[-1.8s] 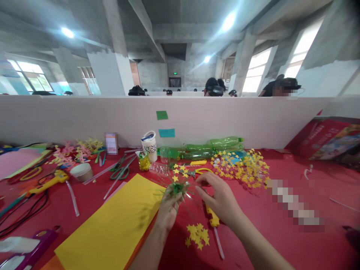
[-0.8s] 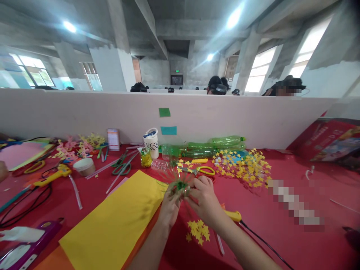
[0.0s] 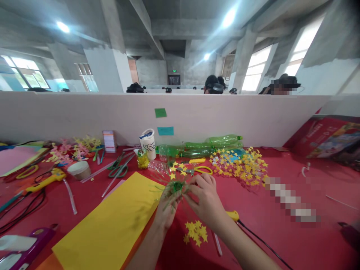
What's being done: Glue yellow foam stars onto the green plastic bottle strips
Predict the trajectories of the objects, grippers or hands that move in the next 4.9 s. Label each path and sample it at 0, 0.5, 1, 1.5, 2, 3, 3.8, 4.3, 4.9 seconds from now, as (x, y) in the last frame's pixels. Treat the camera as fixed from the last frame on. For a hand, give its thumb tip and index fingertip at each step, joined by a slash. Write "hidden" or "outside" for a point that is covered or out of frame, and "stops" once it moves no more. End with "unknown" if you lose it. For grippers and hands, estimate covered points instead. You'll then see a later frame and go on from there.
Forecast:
green plastic bottle top cut into strips: (177, 187) (177, 187) (179, 189) (177, 187) (178, 188) (184, 189) stops
left hand: (180, 192)/(176, 186) (179, 192)/(176, 185) (182, 193)/(178, 186) (179, 191)/(175, 184) (181, 193)/(177, 185) (162, 182)/(158, 175) (189, 220)/(189, 226) (192, 214)/(192, 225) (192, 213)/(195, 221)
right hand: (186, 193)/(186, 194) (187, 194)/(186, 193) (189, 191)/(188, 196) (200, 188)/(192, 185) (194, 182)/(192, 183) (204, 179)/(203, 178) (198, 227)/(199, 230) (198, 224)/(192, 219) (200, 215)/(198, 218)

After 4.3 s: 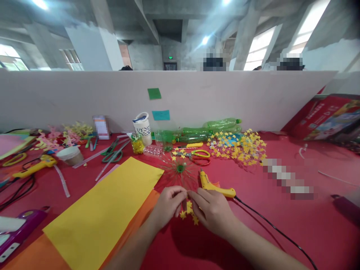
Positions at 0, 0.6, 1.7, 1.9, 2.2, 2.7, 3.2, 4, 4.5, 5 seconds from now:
yellow hot glue gun: (210, 187) (210, 187) (208, 188) (209, 186) (219, 168) (201, 185) (200, 184) (199, 185) (199, 185) (200, 189)
yellow foam star: (188, 197) hidden (180, 182) (178, 180) (175, 178) stops
left hand: (188, 191)/(188, 201) (187, 190)/(191, 198) (180, 185)/(180, 192) (178, 183)/(177, 190) (175, 180)/(175, 186) stops
right hand: (194, 200)/(188, 196) (197, 192)/(194, 195) (223, 192)/(213, 185) (224, 192)/(216, 186) (215, 179)/(213, 171) (199, 193)/(201, 200) (199, 192)/(197, 198) (198, 192)/(201, 200) (198, 192)/(198, 197) (199, 196)/(205, 199)

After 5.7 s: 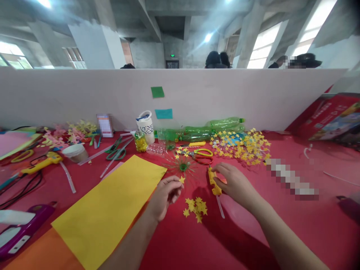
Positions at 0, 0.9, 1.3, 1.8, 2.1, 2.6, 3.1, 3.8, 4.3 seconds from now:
yellow foam star: (182, 180) (182, 184) (189, 163) (189, 164) (188, 165) (188, 165) (187, 162) (187, 161) (185, 166)
left hand: (181, 184)/(180, 189) (180, 187)/(180, 191) (187, 170)/(186, 164) (190, 170)/(190, 166) (190, 170)/(189, 166) (189, 168)/(189, 165) (188, 166)/(188, 164) (188, 166)/(188, 164) (187, 172)/(184, 166)
right hand: (215, 180)/(211, 177) (189, 184)/(185, 186) (192, 162)/(194, 164) (192, 163)/(192, 166) (191, 164)/(191, 166) (192, 164)/(191, 166) (195, 162)/(190, 161) (196, 163)/(191, 161) (200, 162)/(197, 161)

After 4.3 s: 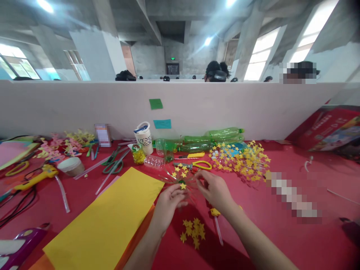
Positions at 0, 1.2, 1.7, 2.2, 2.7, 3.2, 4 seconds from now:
green plastic bottle top cut into strips: (181, 184) (182, 188) (182, 190) (183, 190) (183, 191) (181, 189) (179, 185)
yellow foam star: (183, 186) hidden hidden (184, 191) (185, 191) (185, 191) (189, 181)
left hand: (185, 193)/(182, 185) (184, 198)/(182, 183) (182, 202)/(182, 188) (184, 204)/(182, 190) (183, 205)/(182, 192) (178, 201)/(179, 192) (168, 194)/(167, 184)
right hand: (199, 182)/(196, 180) (191, 190)/(186, 188) (187, 193)/(185, 190) (189, 192)/(187, 191) (190, 192)/(189, 193) (202, 188)/(195, 180) (196, 176)/(190, 173)

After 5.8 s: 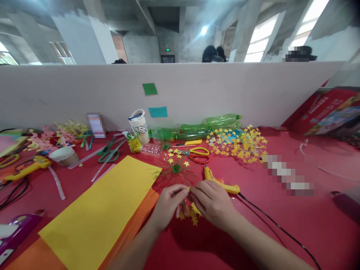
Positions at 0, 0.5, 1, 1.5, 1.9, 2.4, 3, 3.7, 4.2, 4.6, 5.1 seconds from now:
yellow hot glue gun: (214, 181) (214, 181) (210, 182) (210, 171) (200, 180) (199, 180) (199, 180) (199, 181) (199, 181) (199, 180) (214, 169)
yellow foam star: (188, 189) (189, 193) (174, 178) stops
left hand: (188, 189)/(191, 195) (189, 193)/(191, 200) (173, 180)/(173, 186) (171, 178)/(172, 183) stops
right hand: (193, 196)/(190, 195) (193, 192)/(193, 197) (226, 189)/(219, 184) (209, 179)/(208, 177) (198, 188)/(202, 196) (198, 188)/(199, 195) (197, 188)/(201, 196) (198, 188)/(200, 196) (197, 188)/(200, 196) (199, 188)/(201, 196) (212, 178)/(214, 180)

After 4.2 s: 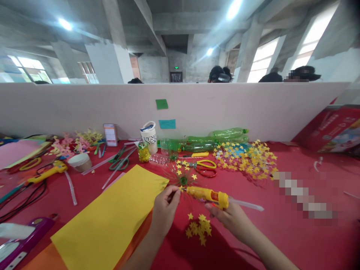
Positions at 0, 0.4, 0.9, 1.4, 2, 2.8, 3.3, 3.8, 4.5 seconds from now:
yellow hot glue gun: (208, 195) (208, 195) (224, 184) (223, 199) (215, 187) stops
yellow foam star: (182, 189) (181, 189) (180, 188) (185, 186) (196, 190) (189, 176) (186, 177) stops
left hand: (181, 191)/(182, 195) (181, 191)/(181, 196) (179, 191)/(180, 195) (183, 188)/(184, 196) (194, 191)/(194, 196) (188, 183)/(187, 175) (189, 184)/(187, 176) (188, 183)/(188, 180) (188, 180)/(187, 181)
right hand: (207, 203)/(209, 211) (208, 203)/(210, 212) (222, 194)/(224, 195) (234, 198)/(224, 190) (202, 192)/(201, 194) (194, 175)/(194, 177) (192, 174)/(191, 176) (192, 175)/(191, 177) (191, 177)/(190, 177)

